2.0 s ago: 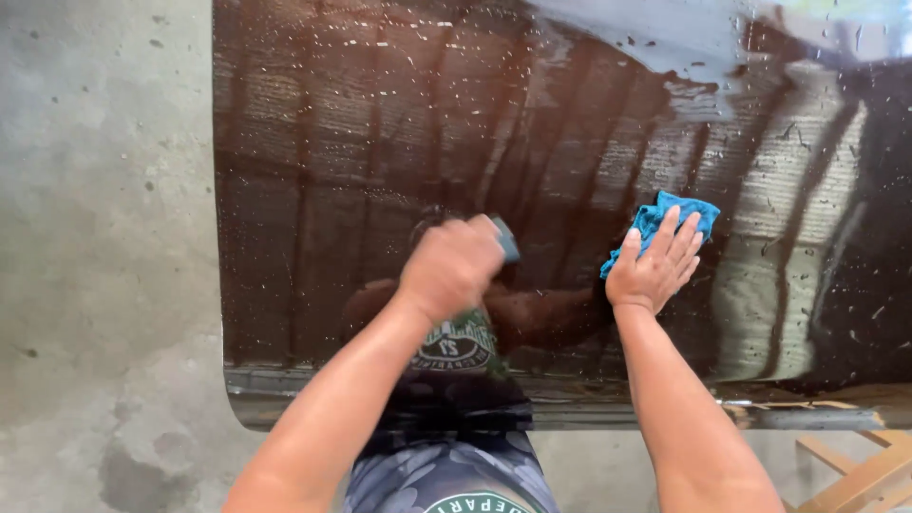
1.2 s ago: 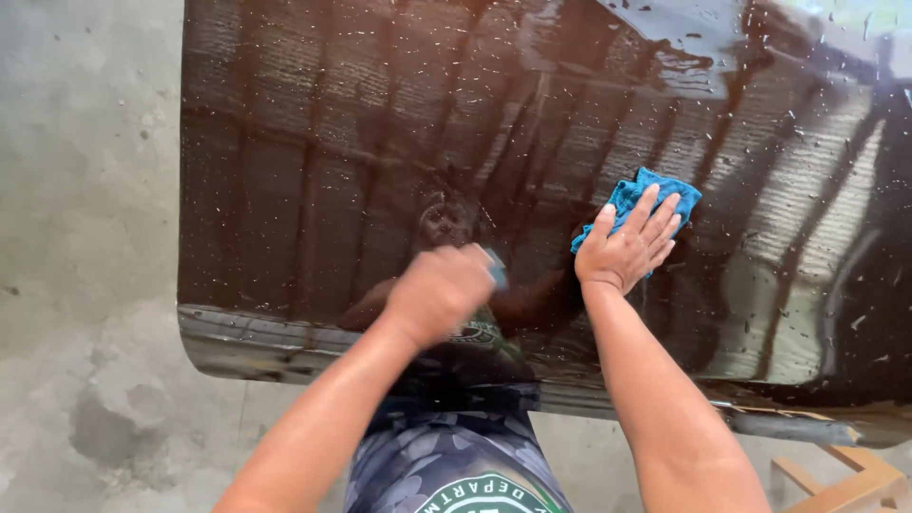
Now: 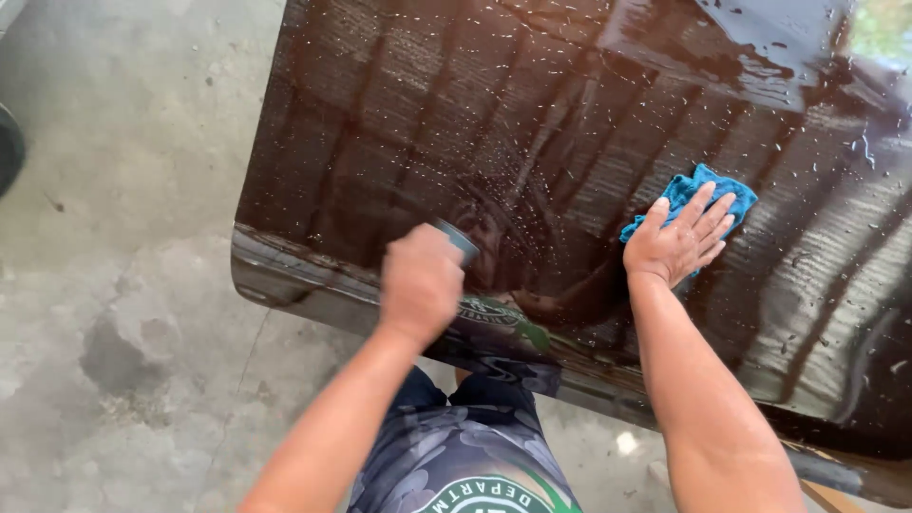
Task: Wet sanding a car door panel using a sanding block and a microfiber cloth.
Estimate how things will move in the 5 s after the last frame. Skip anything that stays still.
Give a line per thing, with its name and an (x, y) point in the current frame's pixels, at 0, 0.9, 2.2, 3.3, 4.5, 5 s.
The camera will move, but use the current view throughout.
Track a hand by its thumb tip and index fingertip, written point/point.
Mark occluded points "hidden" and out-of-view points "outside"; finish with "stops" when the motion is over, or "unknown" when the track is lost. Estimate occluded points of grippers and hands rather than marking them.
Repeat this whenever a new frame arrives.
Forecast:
gray-blue sanding block: (447, 245) (343, 204) (408, 169) (515, 221) (561, 106) (499, 23)
blue microfiber cloth: (691, 209) (503, 244) (597, 160) (622, 177) (626, 177) (630, 179)
left hand: (456, 264)/(453, 264) (353, 216)/(342, 194) (412, 182)/(413, 185) (506, 224)/(508, 219) (550, 126)/(558, 119) (509, 40)/(504, 19)
right hand: (660, 201)/(712, 185) (472, 277)/(485, 236) (552, 179)/(587, 136) (579, 185)/(626, 150) (581, 190)/(629, 153) (583, 191)/(631, 154)

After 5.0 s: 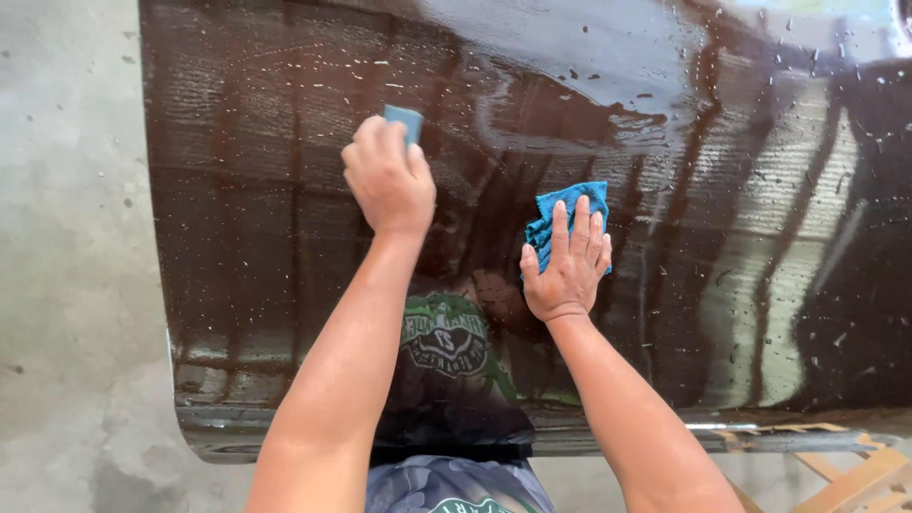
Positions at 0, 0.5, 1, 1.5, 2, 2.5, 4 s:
gray-blue sanding block: (399, 134) (456, 237) (492, 268) (487, 162) (334, 159) (398, 206) (344, 311)
blue microfiber cloth: (569, 227) (566, 227) (593, 193) (595, 193) (595, 194) (598, 191) (477, 145)
left hand: (413, 146)/(402, 130) (453, 252)/(459, 245) (486, 271)/(490, 262) (489, 178)/(492, 174) (366, 170)/(361, 161) (408, 214)/(408, 216) (358, 327)/(346, 304)
right hand: (528, 247)/(563, 203) (526, 248)/(561, 204) (552, 204)/(588, 162) (564, 206)/(593, 164) (559, 203)/(593, 164) (557, 202)/(595, 162) (436, 165)/(463, 114)

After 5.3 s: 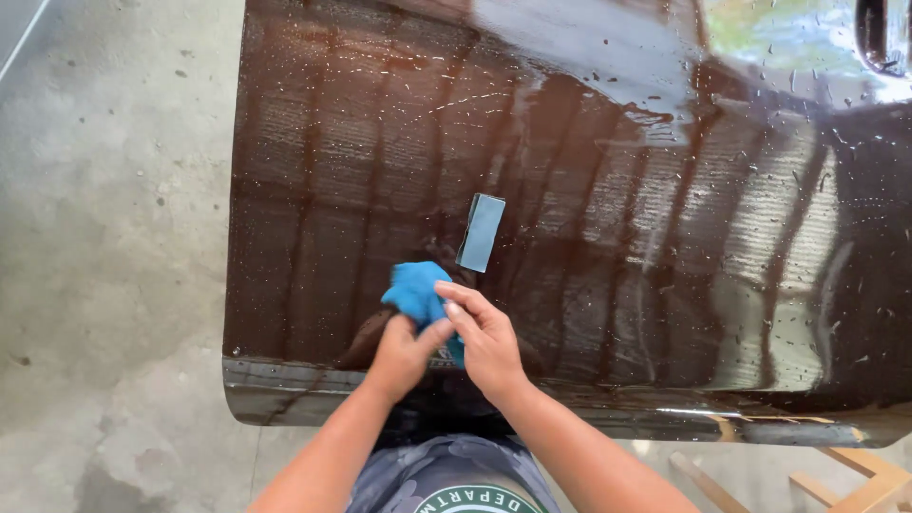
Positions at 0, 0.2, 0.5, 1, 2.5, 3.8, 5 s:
gray-blue sanding block: (480, 232) (486, 235) (492, 224) (640, 254) (511, 221) (591, 162) (602, 116)
blue microfiber cloth: (423, 298) (371, 261) (372, 250) (522, 197) (365, 164) (388, 180) (387, 173)
left hand: (452, 330)/(445, 300) (393, 284)/(359, 253) (422, 269)/(378, 221) (565, 247)/(561, 192) (421, 189)/(385, 135) (442, 205)/(409, 153) (427, 202)/(410, 148)
right hand: (449, 308)/(439, 289) (468, 271)/(479, 242) (468, 225)/(499, 211) (625, 253)/(644, 242) (515, 243)/(507, 228) (575, 171)/(581, 157) (575, 132)/(579, 112)

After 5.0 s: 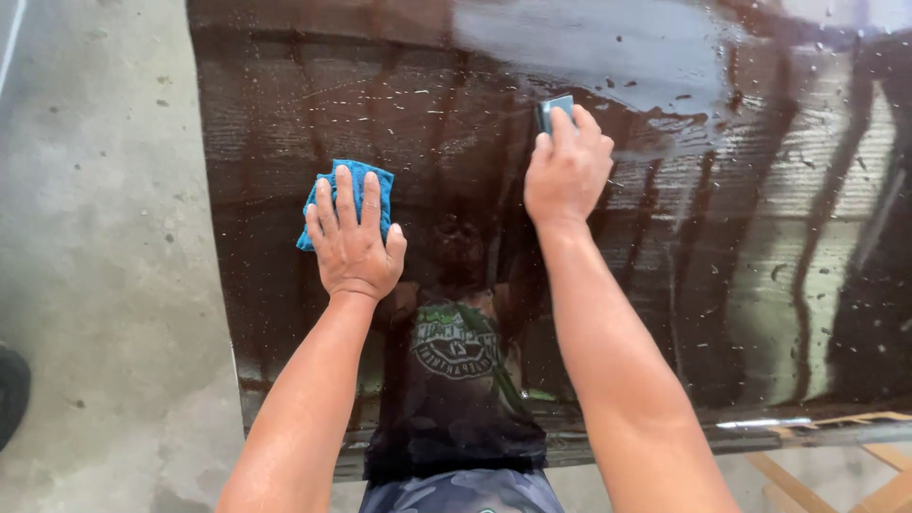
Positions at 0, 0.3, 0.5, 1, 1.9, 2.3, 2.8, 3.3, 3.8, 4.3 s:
gray-blue sanding block: (559, 123) (464, 213) (616, 170) (591, 193) (651, 173) (549, 215) (544, 213) (541, 213) (549, 218) (542, 212)
right hand: (532, 143)/(532, 122) (476, 235)/(460, 218) (605, 188)/(609, 167) (580, 208)/(578, 197) (627, 185)/(633, 173) (541, 235)/(540, 207) (532, 245)/(530, 209) (497, 267)/(523, 209) (485, 271)/(529, 208) (526, 231)/(530, 206)

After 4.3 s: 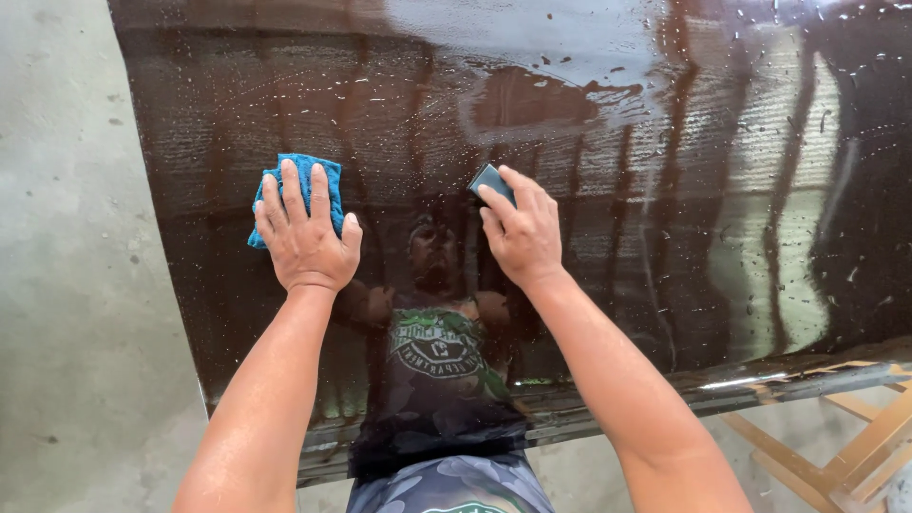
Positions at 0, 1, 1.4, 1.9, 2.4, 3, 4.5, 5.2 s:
gray-blue sanding block: (497, 192) (433, 229) (547, 142) (632, 141) (597, 150) (577, 277) (610, 276) (614, 191)
blue microfiber cloth: (298, 200) (301, 199) (301, 199) (300, 199) (299, 198) (501, 134) (584, 160) (272, 265)
left hand: (349, 217)/(315, 167) (354, 218)/(318, 168) (353, 217)/(317, 165) (353, 217)/(316, 165) (353, 215)/(314, 164) (553, 184)/(542, 118) (613, 196)/(624, 150) (306, 259)/(273, 227)
right hand: (483, 212)/(484, 186) (443, 249)/(427, 234) (530, 158)/(530, 143) (612, 148)/(626, 130) (578, 163)/(584, 143) (565, 290)/(572, 269) (595, 285)/(607, 262) (598, 198)/(613, 179)

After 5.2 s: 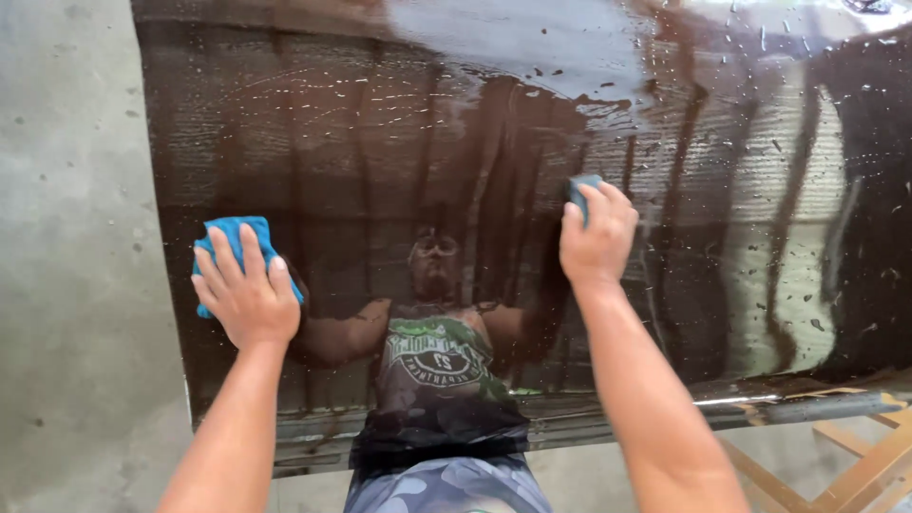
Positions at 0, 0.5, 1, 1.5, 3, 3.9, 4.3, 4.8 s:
gray-blue sanding block: (587, 200) (548, 199) (529, 199) (547, 192) (509, 193) (583, 219) (515, 240) (474, 248)
blue microfiber cloth: (242, 264) (256, 249) (278, 228) stops
left hand: (277, 258)/(244, 226) (298, 246)/(263, 210) (321, 234)/(284, 194) stops
right hand: (571, 206)/(586, 187) (527, 216)/(527, 199) (508, 213)/(506, 196) (512, 208)/(509, 196) (501, 209)/(493, 194) (572, 226)/(581, 207) (508, 265)/(499, 251) (477, 276)/(456, 263)

